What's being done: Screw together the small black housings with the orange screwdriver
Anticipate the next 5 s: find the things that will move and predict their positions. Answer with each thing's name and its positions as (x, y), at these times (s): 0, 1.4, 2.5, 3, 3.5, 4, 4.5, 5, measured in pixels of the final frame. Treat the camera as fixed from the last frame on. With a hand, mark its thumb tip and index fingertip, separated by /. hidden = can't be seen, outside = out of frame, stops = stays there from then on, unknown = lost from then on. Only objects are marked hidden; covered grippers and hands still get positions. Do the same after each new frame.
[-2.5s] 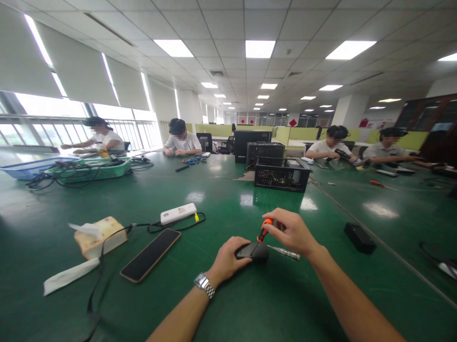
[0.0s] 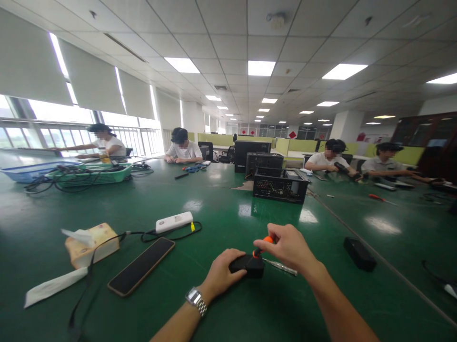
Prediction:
small black housing: (247, 265) (247, 264) (246, 263) (240, 252) (240, 255) (241, 257) (243, 257) (245, 258)
orange-handled screwdriver: (260, 248) (281, 251) (274, 252) stops
clear-handled tester screwdriver: (281, 267) (281, 267) (275, 261) (274, 247) (274, 256) (267, 264) (263, 268) (259, 269)
left hand: (244, 273)/(247, 257) (246, 269)/(247, 257) (245, 269)/(245, 257) (239, 254)/(237, 248) (239, 255)/(237, 249) (242, 261)/(239, 253) (245, 264)/(241, 254) (249, 267)/(244, 255)
right hand: (256, 242)/(274, 247) (288, 257)/(288, 257) (278, 262)/(278, 267) (281, 254)/(276, 255) (277, 258)/(273, 263) (270, 265)/(270, 272) (268, 271)/(270, 278) (263, 269)/(265, 282)

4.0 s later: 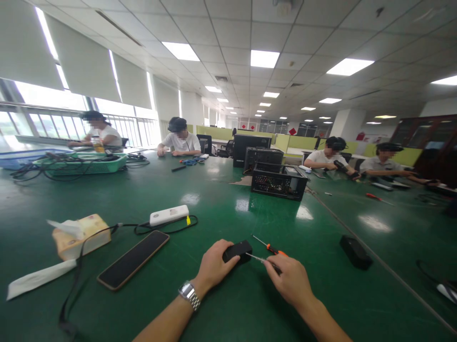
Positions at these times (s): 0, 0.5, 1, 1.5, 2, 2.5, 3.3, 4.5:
small black housing: (237, 253) (239, 253) (241, 254) (241, 255) (241, 255) (256, 254) (310, 242) (309, 225)
small black housing: (356, 252) (356, 252) (356, 252) (356, 252) (356, 252) (356, 252) (356, 252) (247, 258)
clear-handled tester screwdriver: (265, 262) (260, 267) (255, 267) (261, 274) (267, 289) stops
left hand: (238, 257)/(236, 249) (241, 260)/(237, 249) (245, 263)/(240, 251) (244, 262)/(241, 250) (242, 263)/(241, 248) (244, 263)/(245, 239) (235, 252)/(238, 248) (243, 267)/(242, 241)
right hand: (267, 262)/(266, 268) (265, 267)/(266, 275) (259, 266)/(261, 278) (266, 278)/(272, 287) (263, 274)/(259, 258) (269, 264)/(265, 246) (309, 236)/(312, 252) (256, 270)/(250, 249)

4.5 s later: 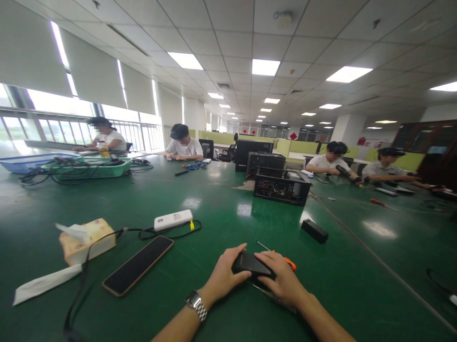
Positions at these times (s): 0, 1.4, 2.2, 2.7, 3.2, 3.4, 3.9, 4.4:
small black housing: (253, 265) (245, 258) (245, 257) (245, 257) (242, 255) stops
orange-handled screwdriver: (279, 257) (286, 253) (284, 256) (278, 262) (282, 248) (277, 258) stops
clear-handled tester screwdriver: (273, 297) (273, 297) (273, 297) (273, 297) (273, 297) (273, 297) (267, 284) (270, 268)
left hand: (248, 274)/(246, 248) (243, 266)/(245, 250) (244, 266)/(245, 250) (244, 266)/(245, 251) (240, 262)/(239, 250) (238, 262)/(236, 251) (235, 256)/(232, 248) (238, 259)/(235, 250)
right hand: (262, 278)/(255, 256) (295, 252)/(289, 253) (293, 255)/(291, 251) (289, 265)/(286, 259) (287, 255)/(287, 252) (282, 262)/(283, 261) (274, 292)/(276, 295) (272, 270)/(275, 277)

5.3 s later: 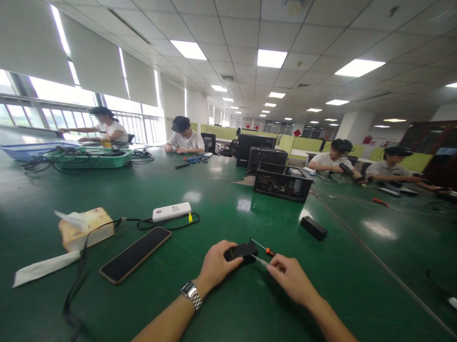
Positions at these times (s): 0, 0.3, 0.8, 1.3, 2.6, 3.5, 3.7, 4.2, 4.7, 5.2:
small black housing: (313, 228) (313, 228) (313, 228) (313, 228) (313, 228) (311, 227) (316, 228) (248, 253) (241, 246) (242, 246)
small black housing: (241, 254) (243, 255) (244, 256) (245, 258) (324, 236) (356, 258) stops
orange-handled screwdriver: (271, 253) (271, 253) (271, 253) (271, 253) (271, 253) (271, 253) (271, 253) (276, 247) (281, 242) (281, 245)
clear-handled tester screwdriver: (267, 265) (259, 270) (267, 291) (266, 299) stops
left hand: (240, 258)/(238, 248) (244, 263)/(242, 251) (243, 262)/(241, 248) (244, 264)/(246, 248) (235, 249)/(234, 242) (235, 252)/(236, 245) (235, 252)/(237, 246) (241, 261)/(244, 238) (237, 253)/(240, 238) (235, 252)/(239, 237)
right hand: (270, 264)/(274, 273) (258, 270)/(263, 281) (267, 295)/(274, 300) (255, 268)/(251, 248) (326, 239)/(327, 234) (312, 229)/(324, 225) (314, 231)/(323, 229) (255, 266)/(254, 245) (291, 250)/(286, 245) (291, 249)/(287, 247)

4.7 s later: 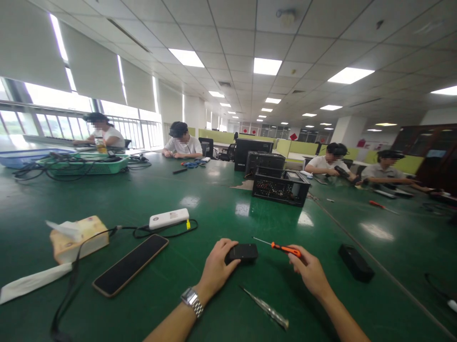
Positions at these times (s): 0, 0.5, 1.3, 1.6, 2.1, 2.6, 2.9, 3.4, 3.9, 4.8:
orange-handled screwdriver: (281, 248) (281, 251) (277, 260) (276, 260) (273, 262) (283, 259) stops
clear-handled tester screwdriver: (268, 309) (268, 309) (268, 309) (268, 309) (268, 309) (268, 309) (261, 295) (271, 272) (266, 271) (277, 265)
right hand: (291, 256)/(286, 251) (291, 255)/(287, 253) (288, 261)/(286, 262) (287, 262)/(287, 268) (284, 270)/(280, 264) (286, 267)/(289, 267) (272, 303)/(275, 302) (275, 278)/(281, 285) (269, 272)/(274, 282) (278, 263)/(284, 276)

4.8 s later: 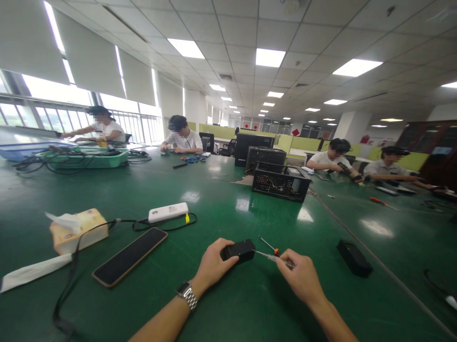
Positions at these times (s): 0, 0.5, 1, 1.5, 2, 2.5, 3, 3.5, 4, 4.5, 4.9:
small black housing: (239, 252) (239, 251) (238, 252) (237, 249) (244, 258) (249, 261) (249, 264) (250, 263) (249, 259) (250, 263) (251, 262)
clear-handled tester screwdriver: (275, 259) (275, 259) (272, 261) (267, 263) (271, 266) (256, 271) (263, 274) (269, 277) (276, 281) (263, 298) (263, 298)
left hand: (236, 257)/(236, 247) (236, 257)/(235, 247) (236, 258)/(235, 248) (236, 256)/(234, 246) (243, 265)/(239, 253) (246, 271)/(244, 257) (244, 270)/(246, 256) (253, 277)/(252, 257) (244, 264)/(246, 248) (247, 272)/(251, 253) (251, 273)/(250, 254)
right hand: (276, 258)/(282, 270) (277, 259)/(282, 269) (272, 260)/(279, 271) (269, 262)/(277, 279) (271, 265)/(281, 286) (259, 268)/(267, 284) (255, 275)/(257, 286) (256, 270)/(260, 286) (279, 287)/(283, 294) (262, 270)/(258, 248) (258, 273)/(249, 258)

